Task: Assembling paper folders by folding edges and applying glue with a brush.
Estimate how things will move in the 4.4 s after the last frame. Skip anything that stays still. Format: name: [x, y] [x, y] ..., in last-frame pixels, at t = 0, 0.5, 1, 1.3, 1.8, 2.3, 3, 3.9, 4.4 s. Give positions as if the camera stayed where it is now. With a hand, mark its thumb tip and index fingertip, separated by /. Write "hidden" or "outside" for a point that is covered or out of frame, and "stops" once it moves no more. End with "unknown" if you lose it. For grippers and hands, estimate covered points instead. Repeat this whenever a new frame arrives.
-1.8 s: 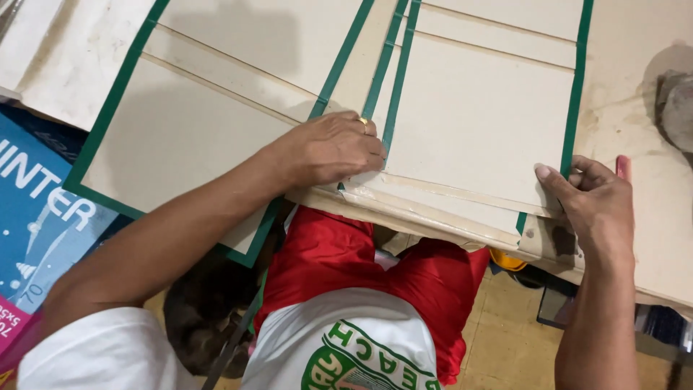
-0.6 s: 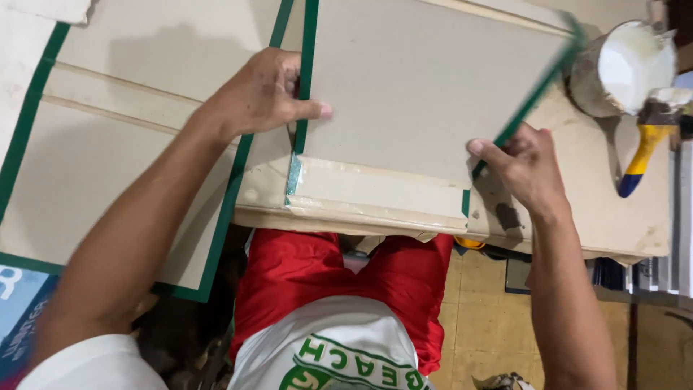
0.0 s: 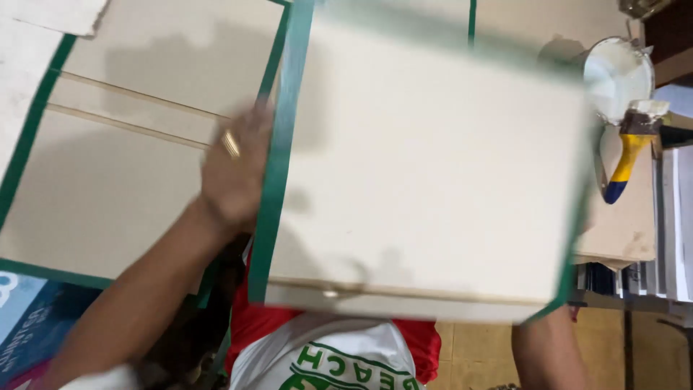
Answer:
green-edged cardboard folder: [422, 173] [392, 80] [399, 71] [393, 79] [392, 83] [398, 78] [391, 79] [384, 72] [381, 77]
flat red creasing tool: [534, 168] [534, 168] [537, 156] [531, 158] [464, 158] [429, 197] [395, 179] [344, 184] [350, 170]
left hand: [269, 146]/[272, 143] [332, 122]/[319, 96] [407, 187]/[420, 151] [430, 185]/[429, 146] [426, 174]/[429, 149] [399, 180]/[403, 146] [366, 179]/[379, 146] [326, 172]/[346, 143] [307, 178]/[328, 140]
right hand: [499, 151]/[497, 130] [472, 130]/[477, 121] [533, 171]/[554, 155] [520, 179]/[527, 169] [466, 176]/[464, 165] [437, 196]/[436, 181] [399, 199]/[396, 183] [363, 224]/[366, 186] [360, 198]/[351, 166]

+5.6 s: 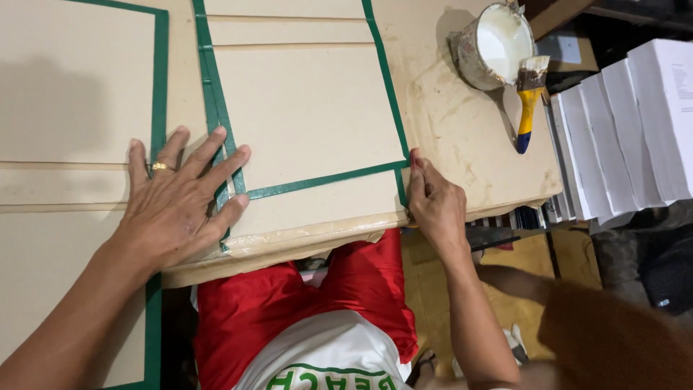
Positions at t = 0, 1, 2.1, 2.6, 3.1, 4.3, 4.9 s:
green-edged cardboard folder: [301, 76] [281, 72] [58, 200] [15, 200] stops
green-edged cardboard folder: [319, 208] [319, 208] [319, 208] [319, 208] [286, 139] [315, 133] [327, 110]
flat red creasing tool: [415, 159] hidden [454, 160] stops
left hand: [243, 199]/[247, 152] [213, 181]/[215, 140] outside [100, 268]/[88, 223] [217, 202]/[200, 164] [209, 180]/[202, 150] [255, 209]/[260, 208]
right hand: [419, 174]/[414, 154] [450, 144]/[456, 130] [192, 340]/[196, 341] [361, 247]/[351, 238] [414, 185]/[410, 184] [406, 196]/[390, 199] [402, 147]/[419, 120]

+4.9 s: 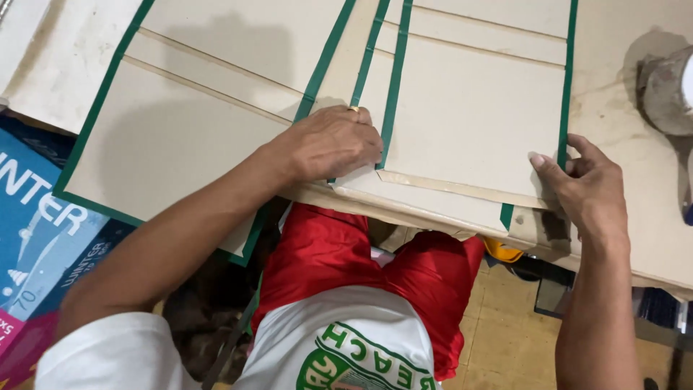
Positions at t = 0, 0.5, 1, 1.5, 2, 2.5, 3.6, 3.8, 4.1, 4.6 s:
green-edged cardboard folder: [482, 81] [479, 87] [472, 101] [484, 125] [525, 133] [461, 55] [461, 70] [460, 67] stops
flat red creasing tool: [593, 193] [593, 193] [593, 193] [593, 193] [593, 193] [593, 193] [503, 168] [537, 159] [527, 164] [480, 161]
left hand: [370, 160]/[373, 162] [375, 162]/[359, 172] [394, 131]/[381, 94] [354, 132]/[334, 143] [373, 81]/[380, 74] [386, 113]/[367, 85] [467, 171]/[478, 148] [463, 170]/[476, 148] [441, 170]/[455, 137] [426, 165]/[444, 137]
right hand: [537, 157]/[568, 137] [536, 156]/[568, 139] [531, 190]/[528, 168] [547, 184]/[542, 182] [569, 170]/[566, 199] [540, 143]/[545, 135] [503, 188]/[500, 177] [522, 177]/[520, 163] [506, 180]/[511, 171] [469, 185]/[469, 177]

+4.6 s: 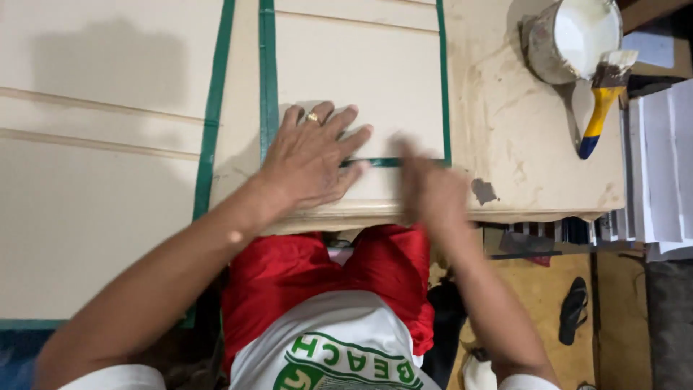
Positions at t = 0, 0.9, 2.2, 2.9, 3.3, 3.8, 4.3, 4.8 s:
green-edged cardboard folder: [360, 63] [367, 52] [371, 51] [359, 56] [357, 49] [350, 47] [320, 68] [229, 107]
flat red creasing tool: [405, 149] [337, 163] [293, 155] [475, 153] [353, 155] [493, 144] [493, 165] [493, 165]
left hand: [356, 166]/[366, 133] [305, 165]/[322, 130] [267, 169]/[281, 122] [279, 163]/[287, 118] [290, 155]/[285, 117] [271, 137]/[271, 106] [245, 133]/[233, 108] [32, 254]/[33, 223]
right hand: [401, 174]/[399, 166] [350, 182]/[337, 161] [302, 178]/[296, 149] [480, 160]/[473, 157] [366, 179]/[362, 146] [494, 153]/[499, 145] [437, 153]/[444, 127] [299, 242]/[305, 237]

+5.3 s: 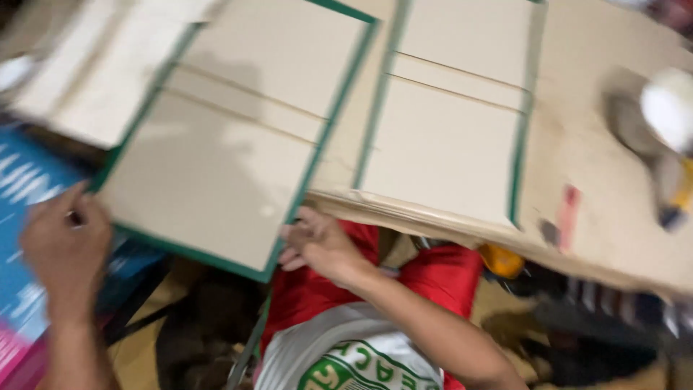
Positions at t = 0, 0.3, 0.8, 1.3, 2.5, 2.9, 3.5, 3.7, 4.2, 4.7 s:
green-edged cardboard folder: [455, 92] [455, 92] [458, 128] [462, 134] [456, 128] [451, 137] [452, 137] [451, 138] [460, 114] [459, 114]
yellow and blue glue brush: [680, 190] [680, 190] [680, 190] [680, 190] outside [566, 267] [559, 264] [586, 286] outside outside
left hand: [86, 199]/[83, 179] [282, 168]/[290, 140] [345, 177]/[373, 168] [365, 167]/[378, 146] [395, 187]/[387, 135] [392, 187]/[385, 134] [392, 185]/[387, 132] [392, 187]/[386, 133] [392, 186]/[376, 141] [352, 182]/[364, 179]
right hand: [283, 233]/[279, 224] [407, 224]/[396, 216] [532, 238]/[527, 220] [526, 231]/[525, 218] outside [578, 271]/[583, 258] [540, 259]/[553, 254] [553, 265]/[555, 263] outside [561, 205]/[555, 208]

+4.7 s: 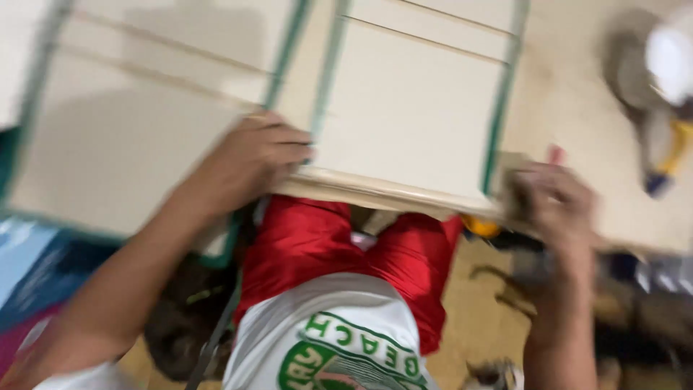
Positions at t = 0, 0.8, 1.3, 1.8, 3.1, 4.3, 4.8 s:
green-edged cardboard folder: [417, 76] [422, 84] [426, 71] [427, 69] [483, 37] outside [461, 0]
flat red creasing tool: [556, 157] [556, 157] [556, 157] hidden hidden [539, 181] [529, 132]
left hand: [298, 162]/[311, 159] [302, 156]/[307, 158] [313, 157]/[298, 161] [337, 126]/[317, 75] [346, 97]/[317, 91] [464, 158]/[467, 120] [458, 150]/[466, 122]
right hand: [534, 177]/[528, 180] [497, 214]/[494, 196] [504, 207]/[495, 194] [513, 148]/[534, 130] [529, 165]/[520, 140] [531, 188]/[531, 185] [504, 152]/[505, 137]

